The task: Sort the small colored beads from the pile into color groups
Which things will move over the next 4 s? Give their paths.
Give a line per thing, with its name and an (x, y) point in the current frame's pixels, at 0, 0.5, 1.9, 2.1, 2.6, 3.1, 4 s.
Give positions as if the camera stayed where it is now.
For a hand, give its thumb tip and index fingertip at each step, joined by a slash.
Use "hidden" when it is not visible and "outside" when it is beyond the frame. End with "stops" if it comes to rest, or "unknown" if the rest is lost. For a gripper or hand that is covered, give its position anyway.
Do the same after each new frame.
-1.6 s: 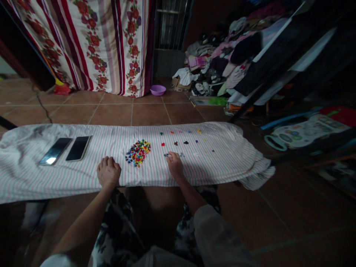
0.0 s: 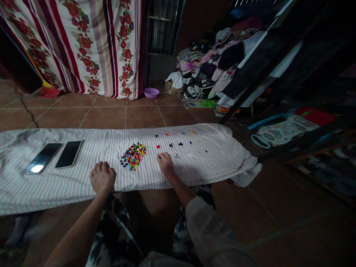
right hand: (158, 158)/(156, 157) (161, 156)/(158, 155) (173, 160)/(170, 157) (173, 160)/(170, 158) (173, 160)/(171, 157) (174, 159)/(172, 155) (192, 157)/(190, 154)

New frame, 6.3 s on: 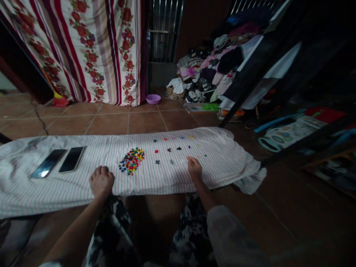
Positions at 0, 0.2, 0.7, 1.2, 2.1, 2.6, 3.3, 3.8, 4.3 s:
right hand: (190, 161)/(187, 159) (190, 161)/(187, 159) (189, 161)/(186, 159) (172, 156)/(172, 153) (124, 162)/(124, 162) (123, 163)/(123, 162) (122, 160)/(122, 161) (143, 153)/(140, 151) (192, 149)/(188, 146)

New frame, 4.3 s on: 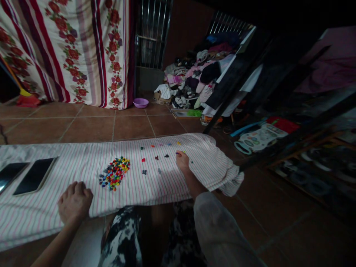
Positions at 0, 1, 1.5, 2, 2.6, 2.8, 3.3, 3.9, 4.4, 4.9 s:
left hand: (84, 187)/(84, 183) (85, 186)/(84, 183) (86, 189)/(84, 183) (84, 189)/(83, 183) (85, 188)/(83, 183) (86, 188)/(83, 184) (84, 188)/(83, 183) (86, 190)/(81, 184) (114, 191)/(98, 183) (112, 181)/(105, 171)
right hand: (179, 156)/(175, 152) (182, 155)/(179, 150) (194, 157)/(194, 155) (186, 165)/(184, 163) (183, 168)/(180, 166) (179, 167)/(174, 163) (184, 168)/(182, 163) (182, 186)/(179, 179) (181, 189)/(180, 181) (173, 184)/(169, 179)

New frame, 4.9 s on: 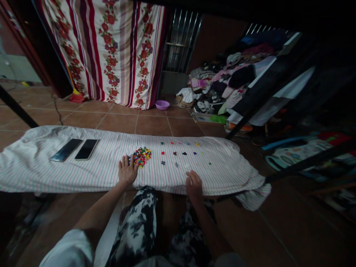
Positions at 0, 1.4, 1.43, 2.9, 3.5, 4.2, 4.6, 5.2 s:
right hand: (189, 178)/(186, 174) (140, 152)/(140, 153) (140, 153)/(140, 153) (202, 164)/(199, 163) (197, 166)/(194, 165) (194, 161)/(192, 159) (171, 157)/(167, 155) (194, 158)/(190, 154)

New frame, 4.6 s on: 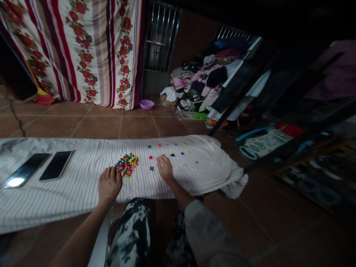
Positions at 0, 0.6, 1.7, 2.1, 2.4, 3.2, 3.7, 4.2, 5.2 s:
right hand: (159, 162)/(156, 160) (182, 159)/(178, 155) (171, 156)/(166, 155) (141, 167)/(138, 164) (139, 163)/(137, 159) (127, 171)/(125, 163) stops

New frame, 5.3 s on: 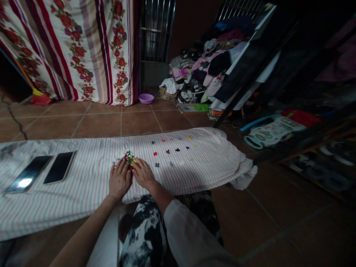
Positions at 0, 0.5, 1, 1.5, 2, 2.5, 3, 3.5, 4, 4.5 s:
left hand: (129, 173)/(130, 164) (129, 174)/(129, 165) (124, 180)/(126, 171) (125, 176)/(126, 167) (125, 177)/(126, 169) (125, 176)/(127, 169) (124, 176)/(126, 166) (125, 176)/(128, 169) (121, 177)/(125, 171) (117, 177)/(120, 171)
right hand: (133, 170)/(131, 162) (135, 168)/(133, 161) (135, 168)/(132, 161) (135, 169)/(132, 161) (135, 169)/(133, 161) (134, 167)/(132, 159) (139, 162)/(136, 155) (140, 165)/(136, 159) (135, 172)/(132, 166) (134, 173)/(132, 166)

